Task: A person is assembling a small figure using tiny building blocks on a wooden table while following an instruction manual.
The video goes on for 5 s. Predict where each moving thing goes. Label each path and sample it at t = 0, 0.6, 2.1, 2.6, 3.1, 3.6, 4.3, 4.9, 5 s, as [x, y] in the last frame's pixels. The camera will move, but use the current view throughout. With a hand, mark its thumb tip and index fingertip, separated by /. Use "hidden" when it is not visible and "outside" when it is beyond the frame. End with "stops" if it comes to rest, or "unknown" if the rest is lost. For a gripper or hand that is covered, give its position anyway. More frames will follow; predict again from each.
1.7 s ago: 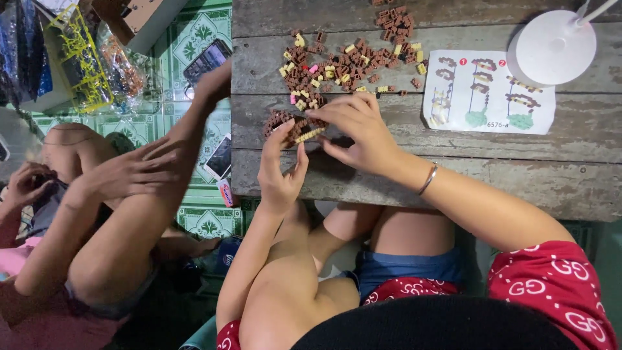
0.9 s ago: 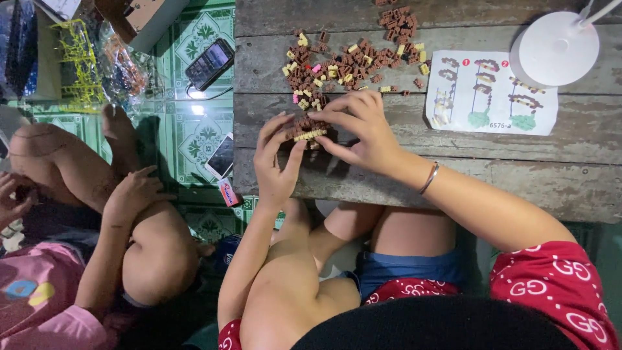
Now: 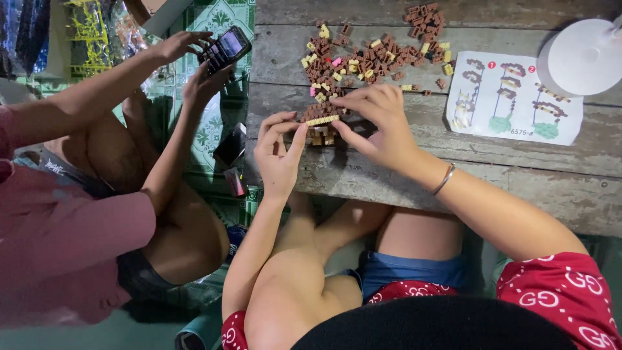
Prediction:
brown and yellow block figure: [321, 123] [320, 129] [318, 127] [319, 128] [321, 131] [320, 126] [317, 134] [325, 144] [326, 145]
left hand: [304, 127]/[301, 127] [302, 125]/[299, 119] [310, 131]/[311, 123] [316, 136]/[316, 124] [318, 135]/[319, 123] [311, 133]/[306, 113] [319, 144]/[301, 113] [324, 158]/[313, 128] [324, 159]/[315, 132]
right hand: [335, 120]/[334, 102] [330, 128]/[330, 114] [333, 128]/[327, 121] [335, 128]/[325, 120] [334, 131]/[325, 119] [331, 126]/[332, 108] [332, 145]/[326, 128] [334, 154]/[329, 127] [336, 155]/[331, 128]

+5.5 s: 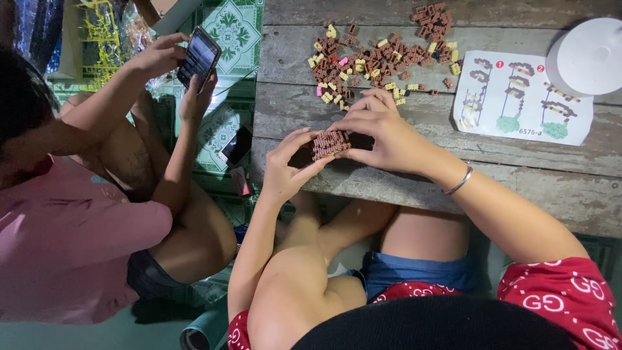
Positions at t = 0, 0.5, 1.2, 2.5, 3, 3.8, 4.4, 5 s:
left hand: [328, 160]/[318, 132] [324, 158]/[313, 130] [332, 159]/[324, 136] [326, 158]/[319, 135] [304, 143]/[309, 122] [323, 159]/[313, 134] [332, 166]/[319, 144] [332, 169]/[322, 153]
right hand: [339, 157]/[331, 131] [340, 152]/[335, 126] [349, 147]/[332, 128] [344, 155]/[334, 134] [346, 157]/[326, 137] [345, 148]/[334, 128] [347, 153]/[328, 134] [353, 153]/[330, 136]

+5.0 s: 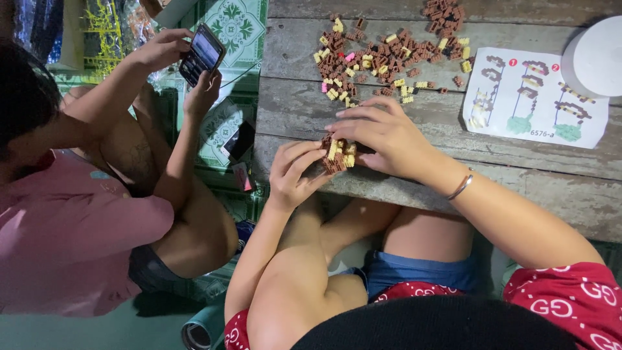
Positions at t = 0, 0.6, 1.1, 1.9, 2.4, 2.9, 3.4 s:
brown and yellow block figure: [338, 154] [330, 142] [325, 125] [305, 114] [305, 114] [314, 107] hidden
left hand: [334, 167]/[324, 151] [332, 155]/[323, 134] [324, 142]/[316, 122] [310, 131]/[299, 112] [309, 133]/[299, 113] [323, 95]/[320, 86] [321, 86]/[320, 81]
right hand: [356, 151]/[332, 134] [347, 144]/[337, 132] [348, 134]/[333, 119] [440, 50]/[416, 41] [391, 85]/[389, 76] [396, 74]/[391, 65] [366, 116]/[358, 112]

